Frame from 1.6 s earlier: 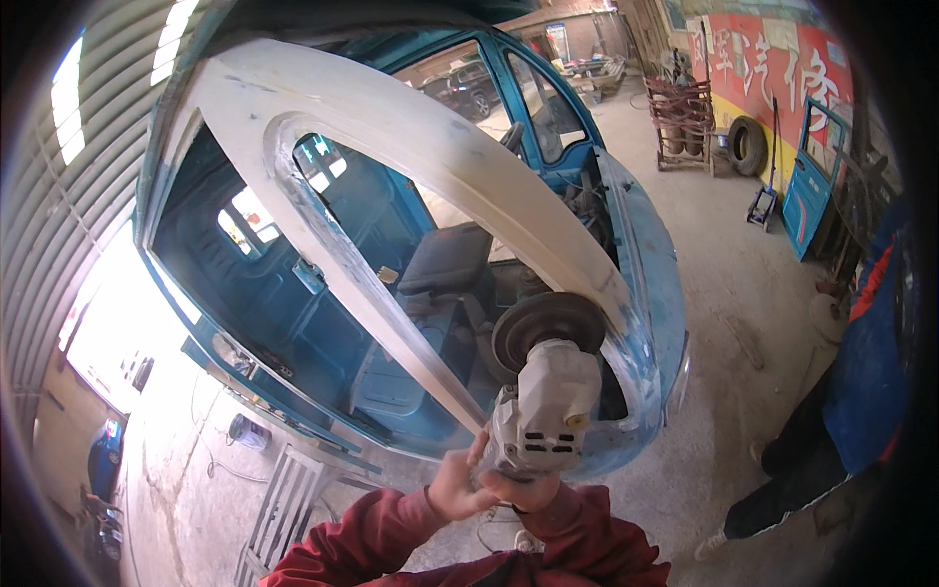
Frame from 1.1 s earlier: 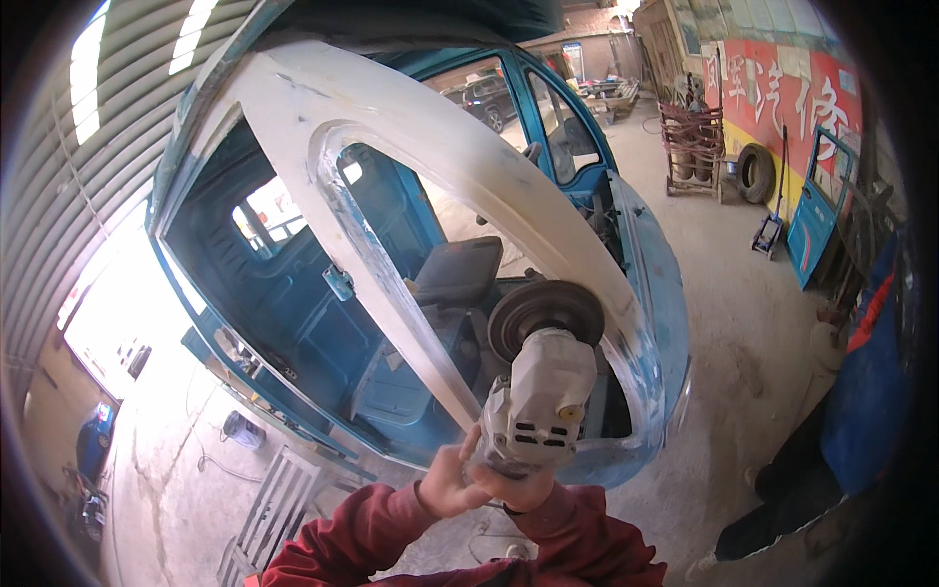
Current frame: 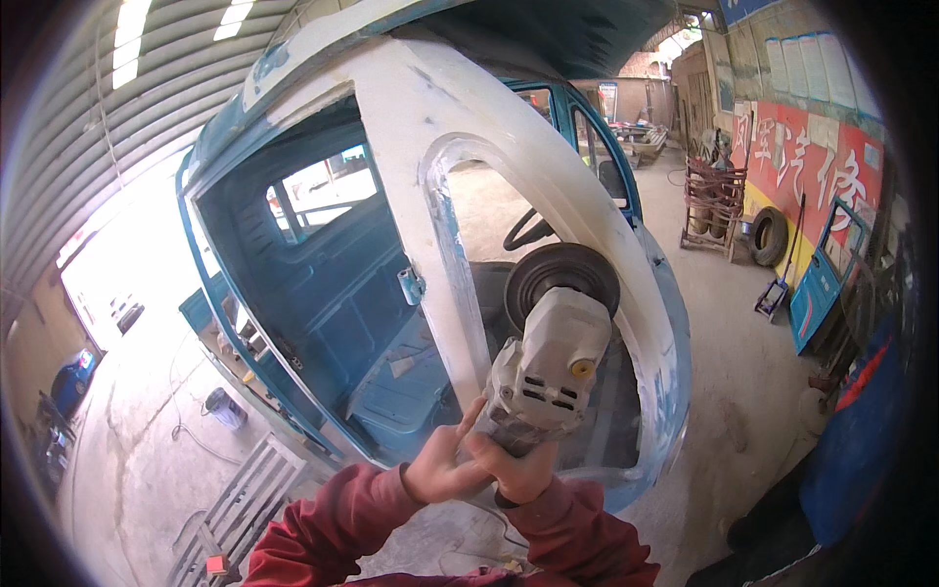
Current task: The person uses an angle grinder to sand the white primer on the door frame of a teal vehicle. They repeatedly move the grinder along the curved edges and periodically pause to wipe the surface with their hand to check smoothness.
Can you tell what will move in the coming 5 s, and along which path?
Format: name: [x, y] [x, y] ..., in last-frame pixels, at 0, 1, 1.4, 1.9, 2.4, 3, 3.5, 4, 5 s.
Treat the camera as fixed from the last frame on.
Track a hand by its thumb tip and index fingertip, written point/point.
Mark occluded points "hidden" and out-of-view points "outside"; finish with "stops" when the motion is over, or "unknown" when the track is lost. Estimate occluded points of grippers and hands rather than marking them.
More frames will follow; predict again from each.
grey angle grinder: [544, 370] [510, 299] [489, 268] [446, 233] [461, 246] [496, 285] [525, 330] [547, 374] [585, 462]
left hand: [489, 461]/[495, 415] [460, 418]/[483, 386] [447, 400]/[472, 375] [414, 368]/[447, 341] [422, 375]/[457, 351] [446, 404]/[468, 369] [466, 433]/[472, 369] [481, 458]/[491, 413] [511, 520]/[509, 488]
right hand: [472, 436]/[490, 388] [430, 381]/[440, 354] [410, 359]/[419, 332] [383, 330]/[398, 298] [389, 338]/[403, 305] [418, 362]/[427, 344] [447, 398]/[469, 350] [463, 433]/[489, 380] [515, 499]/[538, 456]

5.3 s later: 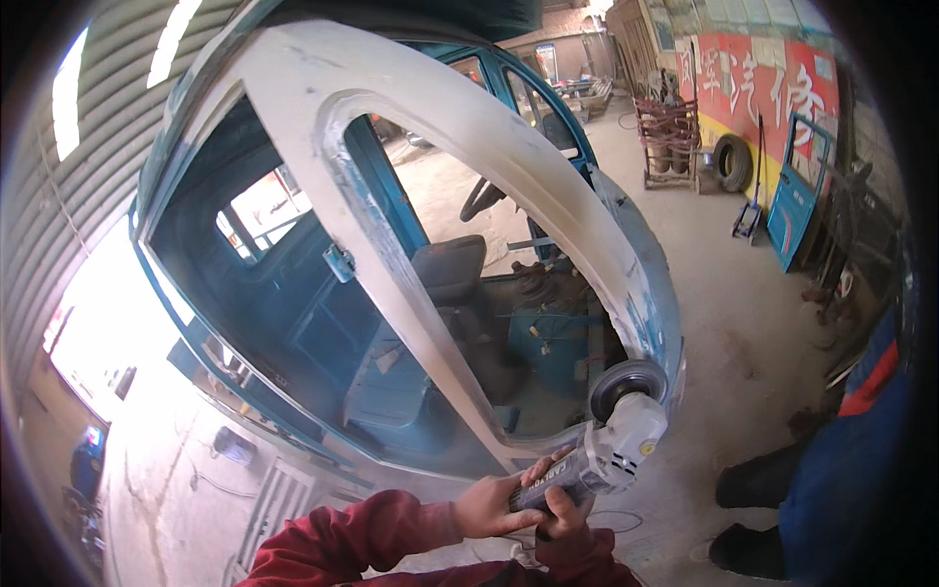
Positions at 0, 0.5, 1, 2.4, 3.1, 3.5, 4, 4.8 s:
grey angle grinder: [605, 442] [651, 456] [654, 470] [707, 544] [726, 526] [699, 533] stops
left hand: [540, 522]/[531, 483] [551, 548]/[569, 497] [547, 553]/[576, 504] [596, 252]/[499, 149] [648, 332]/[643, 268] [653, 371]/[665, 325] [656, 367]/[662, 319] [663, 376]/[672, 332]
right hand: [549, 492]/[562, 449] [595, 502]/[614, 462] [606, 505]/[625, 473] [663, 567]/[685, 542] [684, 564]/[695, 545] [662, 572]/[669, 557] [656, 573]/[666, 559] [650, 565]/[662, 550]

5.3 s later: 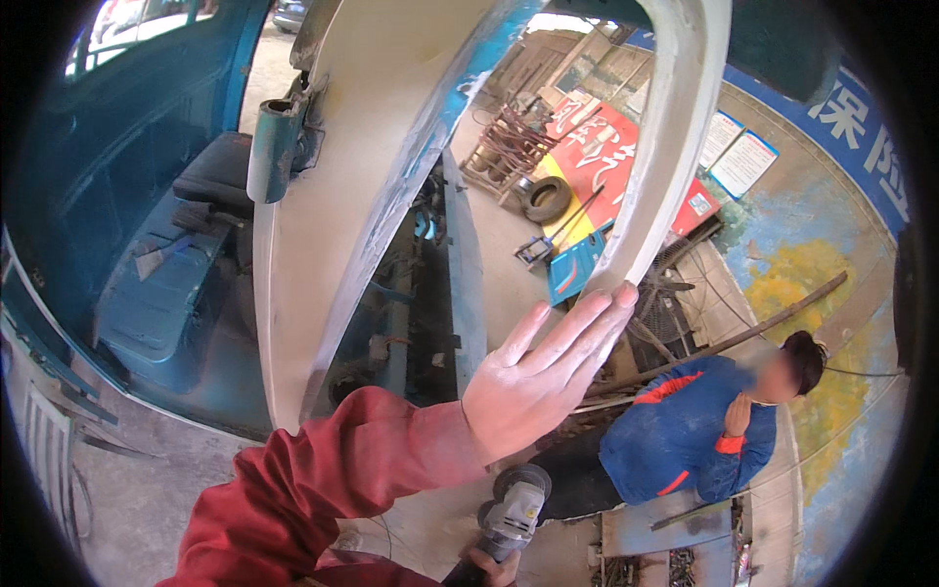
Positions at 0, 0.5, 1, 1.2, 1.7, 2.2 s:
grey angle grinder: [509, 521] [515, 508] [522, 503] [524, 504] [512, 525] [511, 529]
left hand: [579, 361]/[610, 310] [556, 387]/[605, 332] [579, 385]/[576, 285] [582, 398]/[573, 300] [552, 420]/[558, 343] [530, 419]/[536, 352]
right hand: [473, 552]/[482, 535] [484, 534]/[483, 526] [491, 532]/[493, 521] [489, 535]/[493, 523] [471, 554]/[488, 532] [478, 556]/[486, 538]

